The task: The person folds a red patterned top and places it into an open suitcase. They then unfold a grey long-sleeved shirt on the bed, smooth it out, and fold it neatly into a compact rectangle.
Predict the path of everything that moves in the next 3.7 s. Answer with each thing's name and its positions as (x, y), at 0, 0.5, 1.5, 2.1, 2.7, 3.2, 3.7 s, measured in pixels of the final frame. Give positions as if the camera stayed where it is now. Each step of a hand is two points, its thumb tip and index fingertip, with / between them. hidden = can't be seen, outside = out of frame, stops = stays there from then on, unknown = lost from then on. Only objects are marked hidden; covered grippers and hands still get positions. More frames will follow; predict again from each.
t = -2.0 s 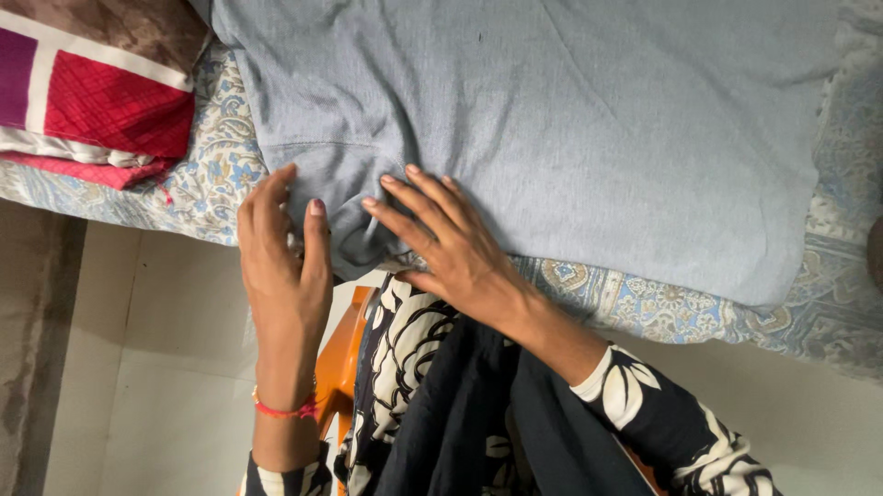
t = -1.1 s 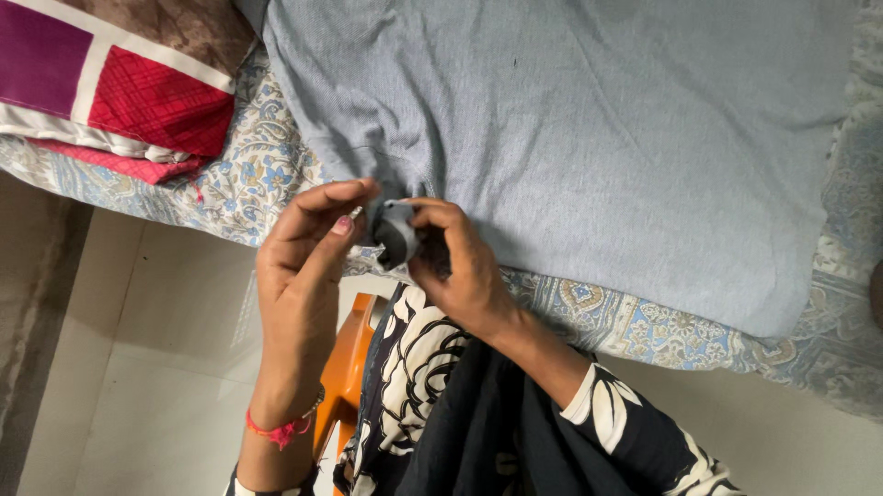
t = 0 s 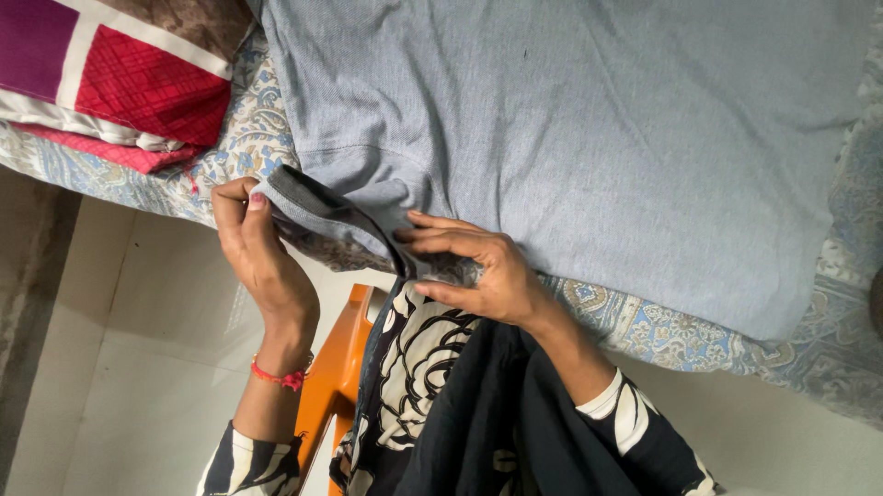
grey shirt with dark trim: (559, 103) (560, 104) (559, 141) (570, 153) (562, 163) (558, 171) (559, 173)
left hand: (256, 192)/(267, 198) (238, 197)/(284, 231) (292, 141)/(271, 124) (512, 288)/(525, 236) (474, 262)/(506, 234) (474, 248)/(507, 235) (469, 244)/(499, 228)
right hand: (421, 287)/(413, 245) (440, 285)/(439, 242) (439, 269)/(433, 248) (577, 287)/(578, 273) (728, 330)/(739, 319) (779, 347)/(767, 327) (786, 353)/(770, 333)

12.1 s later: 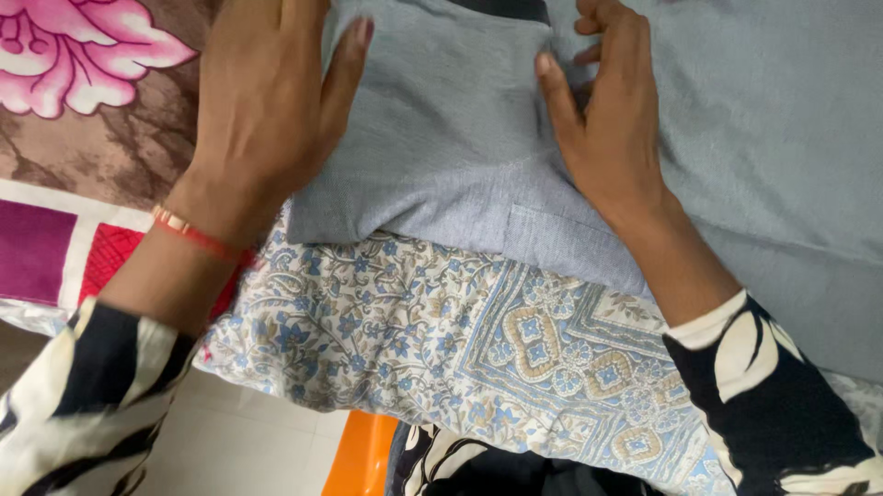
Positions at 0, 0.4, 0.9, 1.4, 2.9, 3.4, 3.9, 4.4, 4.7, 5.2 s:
grey shirt with dark trim: (676, 117) (634, 149) (634, 159) (631, 149) (621, 133) (593, 127) (597, 133) (599, 133) (593, 123) (596, 114)
left hand: (353, 93)/(342, 64) (326, 237)/(379, 193) (267, 269)/(326, 221) (551, 229)/(570, 192) (670, 275)/(697, 199) (655, 265)/(677, 197) (627, 264)/(614, 178) (398, 212)/(349, 151) (529, 210)/(505, 134) (568, 192)/(552, 118)
right hand: (544, 72)/(570, 30) (502, 272)/(495, 209) (559, 301)/(518, 259) outside (783, 298)/(812, 215) (840, 283)/outside (683, 271)/(734, 203) (687, 266)/(734, 201) (685, 260)/(733, 196) (697, 250)/(738, 187)

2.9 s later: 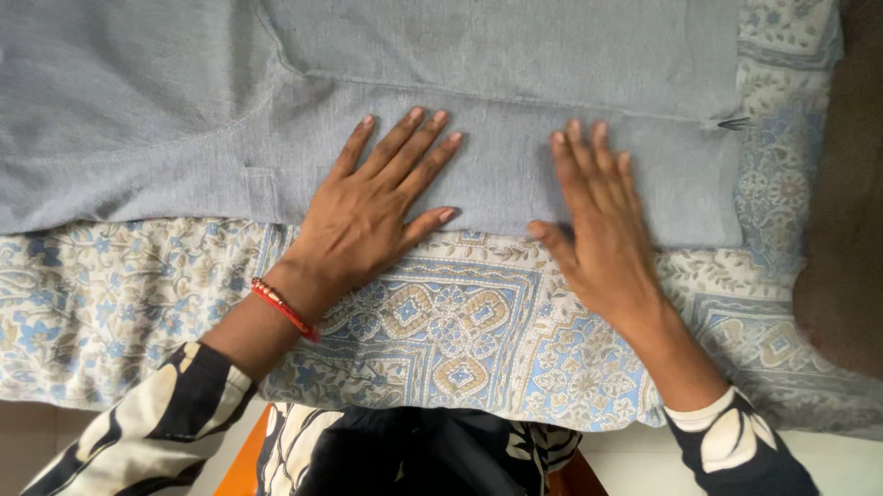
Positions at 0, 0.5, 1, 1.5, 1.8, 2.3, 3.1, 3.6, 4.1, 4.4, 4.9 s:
grey shirt with dark trim: (373, 76) (361, 77) (354, 81) (346, 78) (345, 70) (348, 61) (347, 54) (355, 55) (332, 62) (294, 59) (290, 47)
left hand: (460, 213)/(465, 133) (448, 206)/(451, 134) (414, 209)/(381, 124) (158, 194)/(85, 135) (308, 171)/(257, 94) (350, 147)/(312, 72) (350, 141)/(316, 67) (350, 143)/(313, 68) (200, 129)/(149, 50) (197, 135)/(143, 55) (184, 132)/(126, 46)
right hand: (557, 215)/(585, 134) (619, 194)/(674, 135) (475, 207)/(518, 134) (480, 203)/(520, 133) (479, 197)/(519, 128) (480, 184)/(516, 118) (560, 160)/(624, 110) (621, 177)/(682, 133) (593, 170)/(650, 123) (340, 96)/(334, 46) outside

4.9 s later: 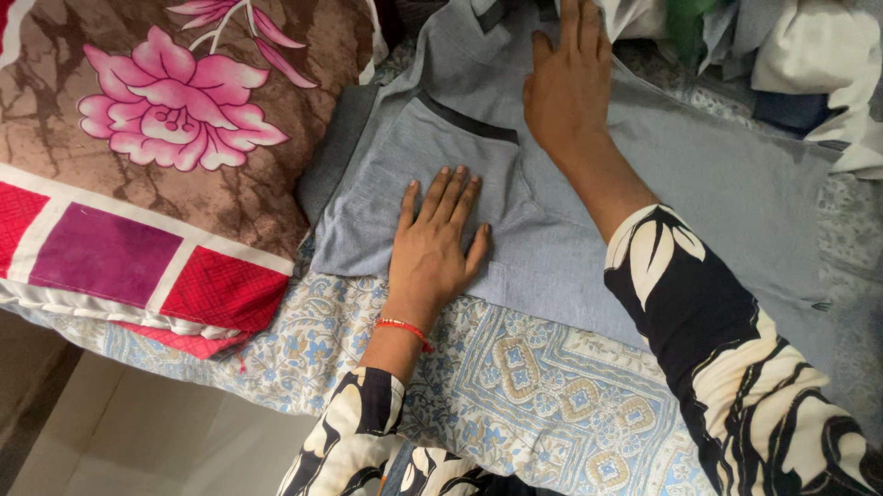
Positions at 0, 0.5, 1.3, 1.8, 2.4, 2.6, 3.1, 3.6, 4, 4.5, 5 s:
grey shirt with dark trim: (559, 193) (555, 210) (579, 251) (588, 254) (577, 244) (579, 236) (579, 243) (579, 249) (581, 249) (599, 246) (567, 231)
left hand: (485, 228)/(473, 174) (482, 227)/(470, 174) (445, 190)/(436, 197) (402, 192)/(380, 181) (406, 80)/(393, 81) (405, 77)/(387, 64) (416, 77)/(397, 72) (430, 113)/(410, 114) (418, 109)/(405, 107) (486, 186)/(468, 131) (643, 284)/(652, 246)
right hand: (534, 76)/(542, 34) (525, 130)/(546, 105) (510, 290)/(502, 272) (505, 296)/(499, 283) (503, 304)/(499, 290) (500, 303)/(497, 289) (484, 306)/(488, 280) (427, 291)/(433, 265) (426, 286)/(425, 264) (486, 308)/(478, 290) (780, 255)/(790, 238)

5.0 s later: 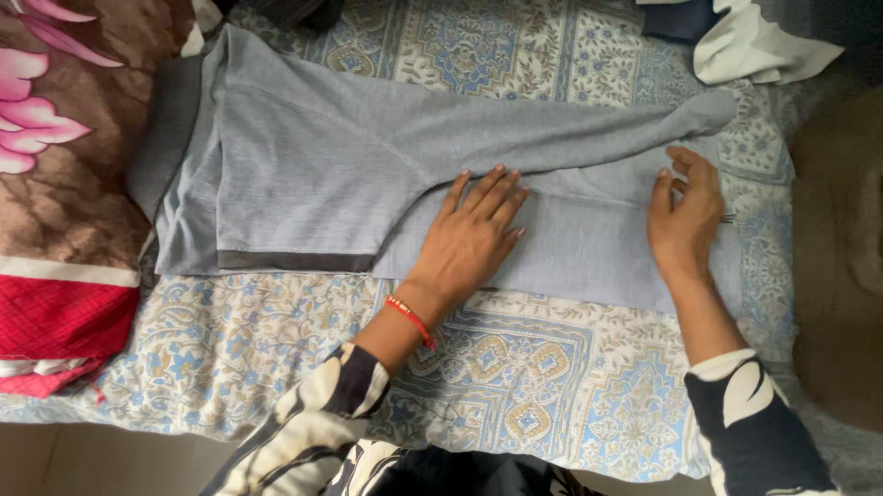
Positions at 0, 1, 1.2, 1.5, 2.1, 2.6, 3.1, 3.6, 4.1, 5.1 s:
grey shirt with dark trim: (441, 186) (446, 182) (444, 180) (441, 182) (434, 185) (435, 186) (423, 190) (432, 194) (422, 192) (422, 191)
left hand: (517, 232)/(520, 188) (509, 212)/(512, 186) (504, 210)/(508, 182) (481, 203)/(491, 166) (491, 190)/(493, 165) (480, 177)/(479, 167) (515, 181)/(506, 135) (514, 188)/(505, 142) (510, 186)/(500, 141) (509, 185)/(498, 140)
right hand: (668, 174)/(675, 154) (761, 143)/(792, 143) (748, 166)/(783, 161) (743, 187)/(778, 177) (752, 190)/(750, 185) (734, 198)/(735, 189) (727, 206)/(732, 202) (551, 186)/(585, 133) (666, 167)/(713, 138) (573, 181)/(611, 146)

